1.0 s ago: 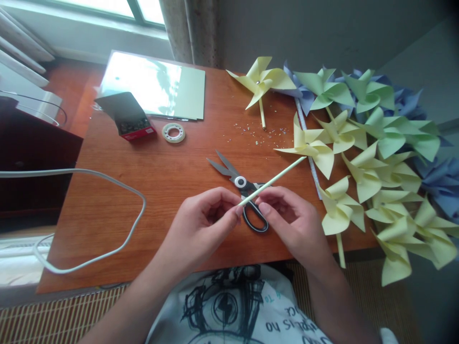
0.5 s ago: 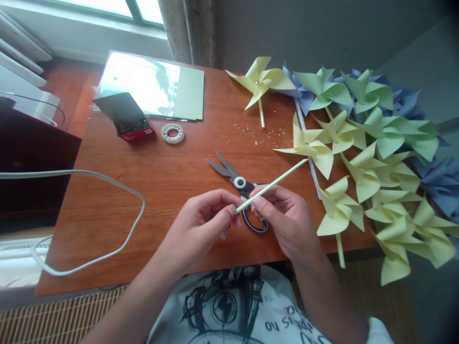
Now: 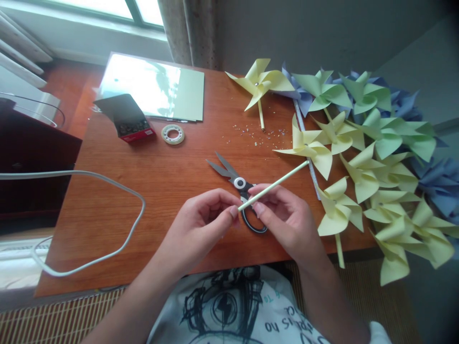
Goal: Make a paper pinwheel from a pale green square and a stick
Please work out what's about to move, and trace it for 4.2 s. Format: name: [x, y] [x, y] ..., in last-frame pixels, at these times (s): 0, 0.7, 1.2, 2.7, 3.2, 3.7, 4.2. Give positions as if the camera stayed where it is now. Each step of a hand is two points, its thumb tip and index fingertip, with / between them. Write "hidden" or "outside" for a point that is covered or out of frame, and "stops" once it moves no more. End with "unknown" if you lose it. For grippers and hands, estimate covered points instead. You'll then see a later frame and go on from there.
pale green paper stick: [272, 186] [271, 184] [244, 153] [258, 164] [258, 167] [249, 169] [251, 169]
black and white scissors: [240, 184] [241, 184] [286, 185] [250, 216] [247, 208] [240, 206] [238, 205]
left hand: [246, 210]/[246, 212] [241, 206]/[241, 211] [210, 192]/[206, 188] [220, 195]/[224, 188] [221, 196]/[227, 191] [218, 194]/[221, 190] [220, 194]/[223, 195]
right hand: [253, 204]/[249, 195] [256, 211]/[259, 199] [277, 235]/[273, 216] [252, 264]/[255, 243] [245, 251]/[251, 236] [237, 241]/[247, 234] [237, 238]/[249, 231]

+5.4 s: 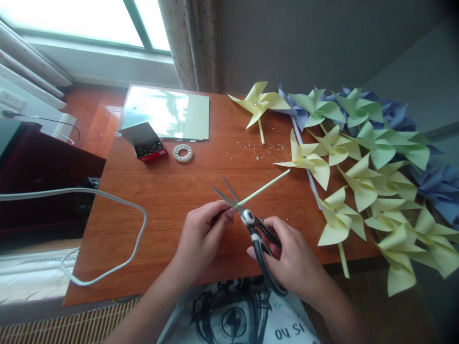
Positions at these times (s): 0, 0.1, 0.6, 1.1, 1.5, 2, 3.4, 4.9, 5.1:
pale green paper stick: [260, 190] [261, 190] [271, 196] [274, 206] [252, 232] [238, 214] [234, 210] [231, 208] [228, 207]
black and white scissors: [248, 219] [248, 219] [254, 225] [262, 238] [263, 238] [260, 221] [255, 221] [249, 196] [248, 196]
left hand: [233, 212]/[235, 222] [235, 212]/[237, 222] [244, 219]/[244, 232] [261, 228]/[260, 241] [259, 234]/[259, 246] [242, 214]/[243, 226] [242, 211]/[242, 218] [234, 209]/[231, 211] [230, 208]/[230, 211]
right hand: [249, 249]/[259, 236] [249, 250]/[260, 239] [253, 258]/[263, 244] [269, 268]/[278, 259] [273, 267]/[283, 266] [265, 248]/[274, 247] [259, 246]/[266, 245] [259, 221]/[262, 212] [258, 220]/[262, 209]

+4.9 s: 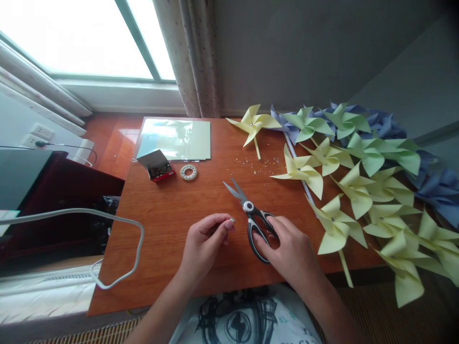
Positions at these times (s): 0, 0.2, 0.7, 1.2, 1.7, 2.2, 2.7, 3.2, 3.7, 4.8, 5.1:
pale green paper stick: [232, 221] [229, 220] [231, 224] [230, 224] [231, 228] [215, 211] [215, 214] [201, 207] [182, 209] [214, 201] [221, 199]
black and white scissors: [249, 208] [248, 208] [249, 207] [246, 206] [244, 207] [246, 203] [229, 201] [213, 193] [207, 199] [200, 192] [189, 188]
left hand: [234, 222]/[233, 223] [231, 221]/[232, 223] [232, 225]/[236, 226] [232, 225]/[234, 225] [235, 229]/[235, 230] [215, 211]/[222, 211] [225, 215]/[226, 213] [212, 212]/[213, 207] [199, 207]/[198, 210] [192, 198]/[199, 185] [217, 204]/[220, 199]
right hand: [259, 232]/[261, 223] [258, 231]/[261, 220] [259, 231]/[263, 219] [257, 228]/[261, 216] [256, 228]/[262, 214] [258, 221]/[262, 212] [240, 223]/[242, 215] [221, 246]/[220, 219] [229, 243]/[220, 225] [229, 237]/[221, 221] [240, 206]/[233, 194]

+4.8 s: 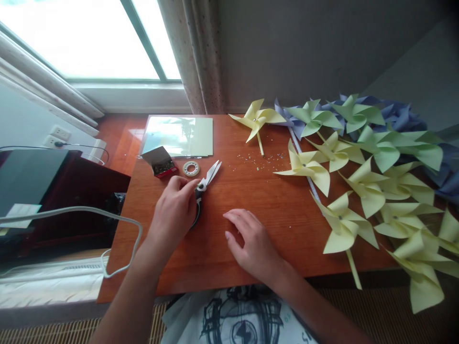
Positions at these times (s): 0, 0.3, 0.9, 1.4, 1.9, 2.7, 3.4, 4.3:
pale green paper stick: [215, 197] [223, 195] [210, 191] [204, 198] stops
black and white scissors: [202, 187] [192, 184] stops
pale green paper square: hidden hidden [197, 135] [198, 137] [192, 133] [250, 242] [241, 235] [232, 250]
left hand: [193, 193]/[200, 181] [219, 200]/[222, 195] [207, 193]/[208, 185] [227, 207]/[236, 201] [230, 210]/[239, 204] [239, 267]/[241, 236] [243, 273]/[254, 251] [251, 294]/[260, 272]
right hand: [230, 232]/[222, 217] [241, 201]/[234, 189] [206, 155]/[206, 148] [212, 146]/[210, 151] [223, 116]/[213, 122] [266, 255]/[258, 239] [250, 232]/[242, 221] [243, 239]/[235, 230]

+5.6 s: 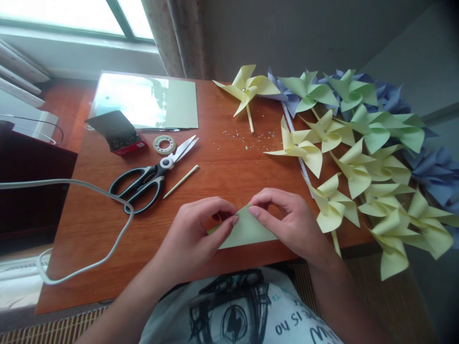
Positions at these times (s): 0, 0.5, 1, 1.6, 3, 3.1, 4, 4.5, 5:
pale green paper square: [245, 229] [246, 232] [247, 232] [242, 215] [226, 202] [227, 202] [239, 213] [238, 214] [227, 197]
left hand: [235, 218]/[237, 222] [235, 219]/[236, 225] [236, 219]/[237, 223] [228, 217]/[233, 200] [249, 243]/[249, 217] [249, 237]/[249, 216] [233, 194]/[234, 202] [232, 193]/[233, 199] [248, 239]/[251, 215]
right hand: [250, 209]/[249, 213] [250, 209]/[250, 214] [251, 209]/[250, 214] [243, 195]/[241, 199] [238, 180]/[235, 185] [238, 181]/[235, 185] [235, 187]/[235, 191] [236, 186]/[234, 191] [236, 172]/[232, 178]

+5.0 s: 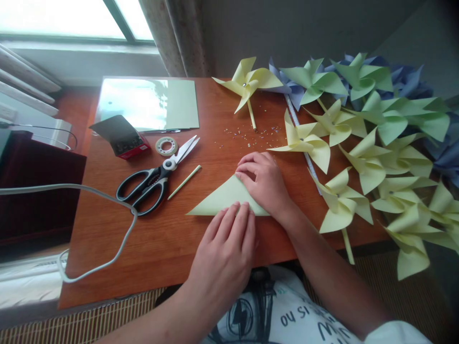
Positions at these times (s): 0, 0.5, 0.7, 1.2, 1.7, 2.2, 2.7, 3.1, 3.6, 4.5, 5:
pale green paper square: [229, 197] [229, 197] [229, 197] [233, 196] [236, 196] [236, 196] [235, 200] [235, 200] [238, 201] [243, 215] [247, 223]
left hand: [253, 239]/[254, 215] [256, 242]/[251, 213] [268, 263]/[252, 214] [268, 279]/[254, 217] [268, 274]/[254, 215] [268, 277]/[256, 218] [200, 266]/[190, 222] [217, 259]/[210, 225] [231, 262]/[226, 225] [226, 239]/[239, 218] [224, 246]/[234, 241]
right hand: [238, 171]/[235, 177] [238, 173]/[237, 174] [236, 173]/[237, 177] [254, 203]/[248, 188] [281, 212]/[275, 194] [270, 236]/[253, 216] [268, 235]/[250, 218] [264, 222]/[255, 207] [260, 213]/[259, 190] [265, 242]/[253, 241] [268, 239]/[260, 217]

